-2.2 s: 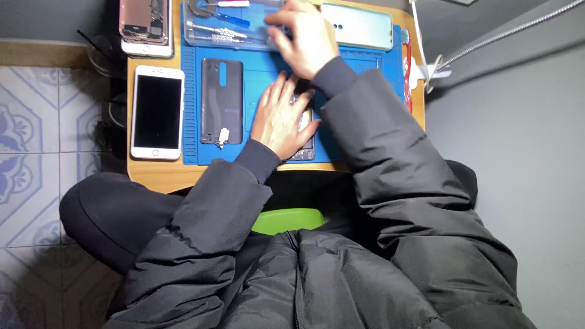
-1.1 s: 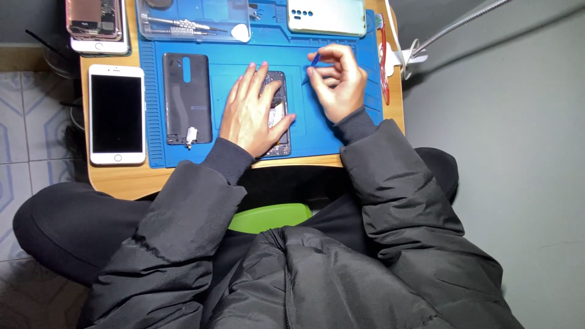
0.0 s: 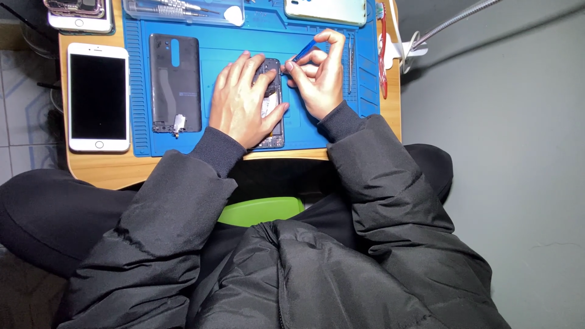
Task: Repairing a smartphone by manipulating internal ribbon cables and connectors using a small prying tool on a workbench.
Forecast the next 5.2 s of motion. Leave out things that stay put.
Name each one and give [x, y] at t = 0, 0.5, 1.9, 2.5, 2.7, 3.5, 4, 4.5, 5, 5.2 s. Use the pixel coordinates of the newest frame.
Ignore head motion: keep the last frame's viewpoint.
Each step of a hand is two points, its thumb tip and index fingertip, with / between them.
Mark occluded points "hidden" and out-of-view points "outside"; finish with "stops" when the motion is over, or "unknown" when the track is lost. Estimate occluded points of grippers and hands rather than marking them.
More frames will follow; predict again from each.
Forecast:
blue plastic pry tool: [303, 51] [304, 51] [299, 59] [299, 59] [298, 60] [298, 57] [297, 57] [296, 59] [289, 53] [290, 51]
left hand: [285, 104]/[274, 73] [285, 105]/[274, 71] [276, 91]/[270, 91] [275, 89]/[272, 89] [275, 89]/[271, 90] [277, 91]/[272, 83] [275, 89]/[271, 83] [275, 89]/[271, 84] [274, 89]/[271, 85] [274, 89]/[272, 80]
right hand: [289, 62]/[314, 44] [288, 62]/[315, 43] [281, 72]/[309, 51] [280, 73]/[307, 51] [280, 74]/[307, 51] [284, 65]/[309, 51] [283, 65]/[307, 50] [283, 66]/[304, 52] [283, 64]/[294, 47] [280, 59]/[296, 45]

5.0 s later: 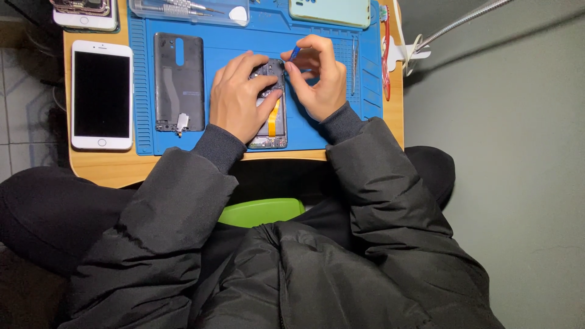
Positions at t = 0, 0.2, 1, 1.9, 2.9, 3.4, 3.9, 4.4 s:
right hand: [288, 64]/[299, 47] [284, 60]/[301, 45] [289, 50]/[288, 38] [296, 50]/[286, 41] [294, 52]/[288, 45] [293, 53]/[287, 45] [292, 54]/[283, 43] [297, 52]/[285, 44]

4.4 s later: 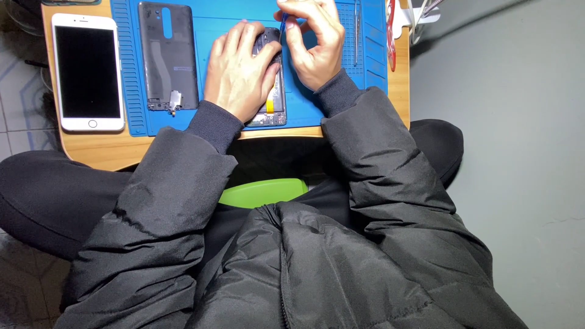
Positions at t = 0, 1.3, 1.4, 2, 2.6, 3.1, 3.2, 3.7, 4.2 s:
right hand: [292, 15]/[279, 5] [284, 19]/[276, 6] [278, 21]/[276, 11] stops

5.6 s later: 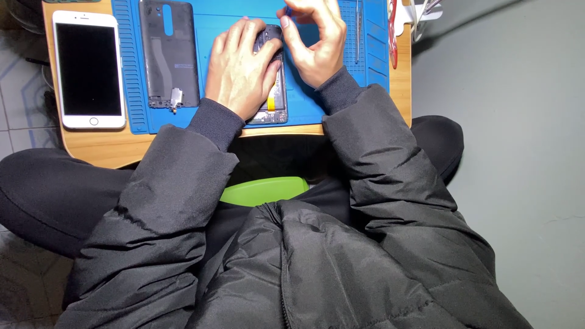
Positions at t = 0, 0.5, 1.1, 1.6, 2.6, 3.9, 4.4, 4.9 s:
left hand: [279, 60]/[274, 47] [278, 61]/[275, 46] [278, 61]/[275, 46] [278, 60]/[273, 46] [279, 60]/[275, 46] [279, 59]/[277, 45] [277, 51]/[272, 25] [284, 27]/[282, 35]
right hand: [286, 16]/[286, 4] [283, 16]/[287, 5] [284, 14]/[289, 9] [281, 18]/[288, 9] [278, 18]/[289, 9] [278, 18]/[292, 10] [281, 12]/[285, 14] [285, 11]/[294, 19]

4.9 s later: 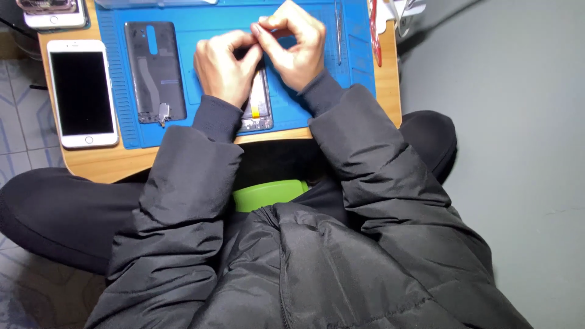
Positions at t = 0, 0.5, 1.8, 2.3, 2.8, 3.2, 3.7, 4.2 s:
right hand: [256, 23]/[265, 31] [257, 27]/[259, 17] [254, 30]/[256, 21] [258, 26]/[259, 21] [256, 24]/[263, 25] stops

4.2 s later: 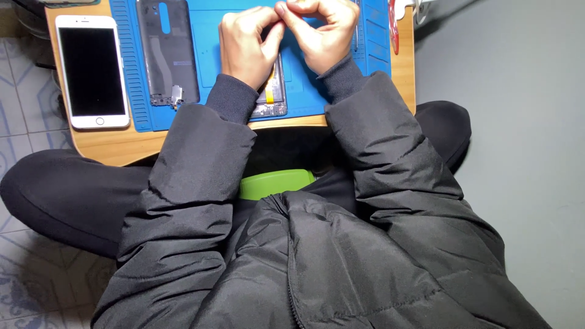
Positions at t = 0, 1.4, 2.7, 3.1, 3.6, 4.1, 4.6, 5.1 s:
metal tweezers: [356, 32] hidden hidden hidden outside outside outside outside
left hand: [283, 19]/[282, 25] [279, 97]/[266, 56] [285, 124]/[245, 51] [280, 103]/[245, 51] [273, 87]/[245, 49] [270, 81]/[264, 58] [281, 104]/[264, 53] [286, 121]/[265, 53]
right hand: [279, 1]/[287, 7] outside outside [358, 14]/[364, 4] [356, 1]/outside [334, 2]/outside [335, 2]/[339, 5] outside

